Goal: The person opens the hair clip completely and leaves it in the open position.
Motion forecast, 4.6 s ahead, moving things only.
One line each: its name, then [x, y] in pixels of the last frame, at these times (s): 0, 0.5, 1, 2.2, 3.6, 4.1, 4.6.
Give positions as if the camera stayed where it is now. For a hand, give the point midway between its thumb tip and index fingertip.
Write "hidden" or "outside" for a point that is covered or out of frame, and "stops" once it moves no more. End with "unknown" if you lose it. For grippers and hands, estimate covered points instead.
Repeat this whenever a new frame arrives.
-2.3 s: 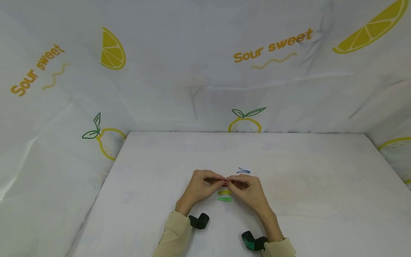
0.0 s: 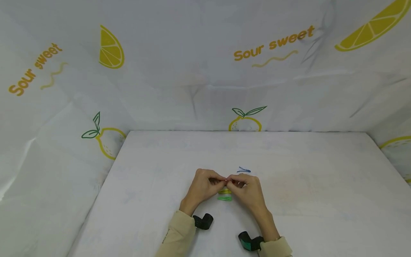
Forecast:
dark red hair clip: [226, 180] [227, 179] [227, 178] [229, 177] [229, 170] stops
left hand: [231, 182] [232, 182] [230, 181] [231, 181] [228, 173] stops
right hand: [233, 184] [233, 183] [233, 180] [237, 181] [237, 174] stops

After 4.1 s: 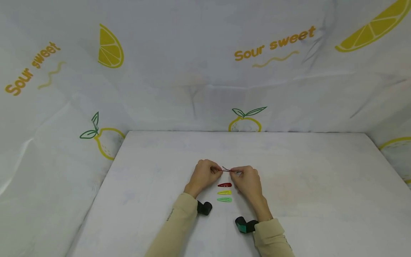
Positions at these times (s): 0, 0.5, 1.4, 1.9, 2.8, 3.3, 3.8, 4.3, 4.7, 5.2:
left hand: [226, 173] [226, 173] [225, 173] [222, 178] [227, 187] stops
right hand: [236, 173] [237, 173] [238, 174] [234, 180] [232, 188] stops

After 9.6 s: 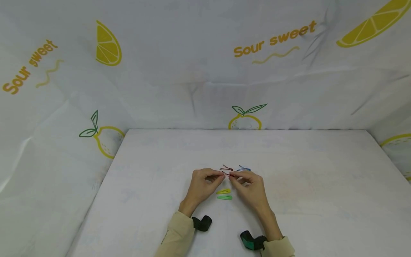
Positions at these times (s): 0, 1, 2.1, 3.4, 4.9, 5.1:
left hand: [230, 177] [228, 177] [228, 179] [224, 183] [226, 191] [227, 191]
right hand: [235, 178] [238, 178] [237, 179] [236, 181] [228, 191] [229, 191]

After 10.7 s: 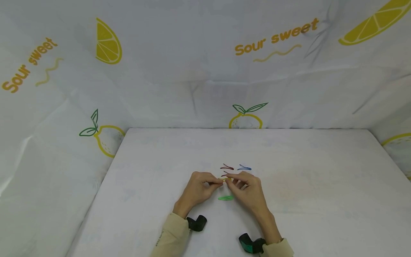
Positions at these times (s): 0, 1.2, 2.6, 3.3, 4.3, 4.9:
left hand: [227, 185] [229, 182] [230, 186] [228, 185] [227, 200] [229, 196]
right hand: [231, 180] [235, 182] [239, 186] [237, 186] [232, 199] [233, 197]

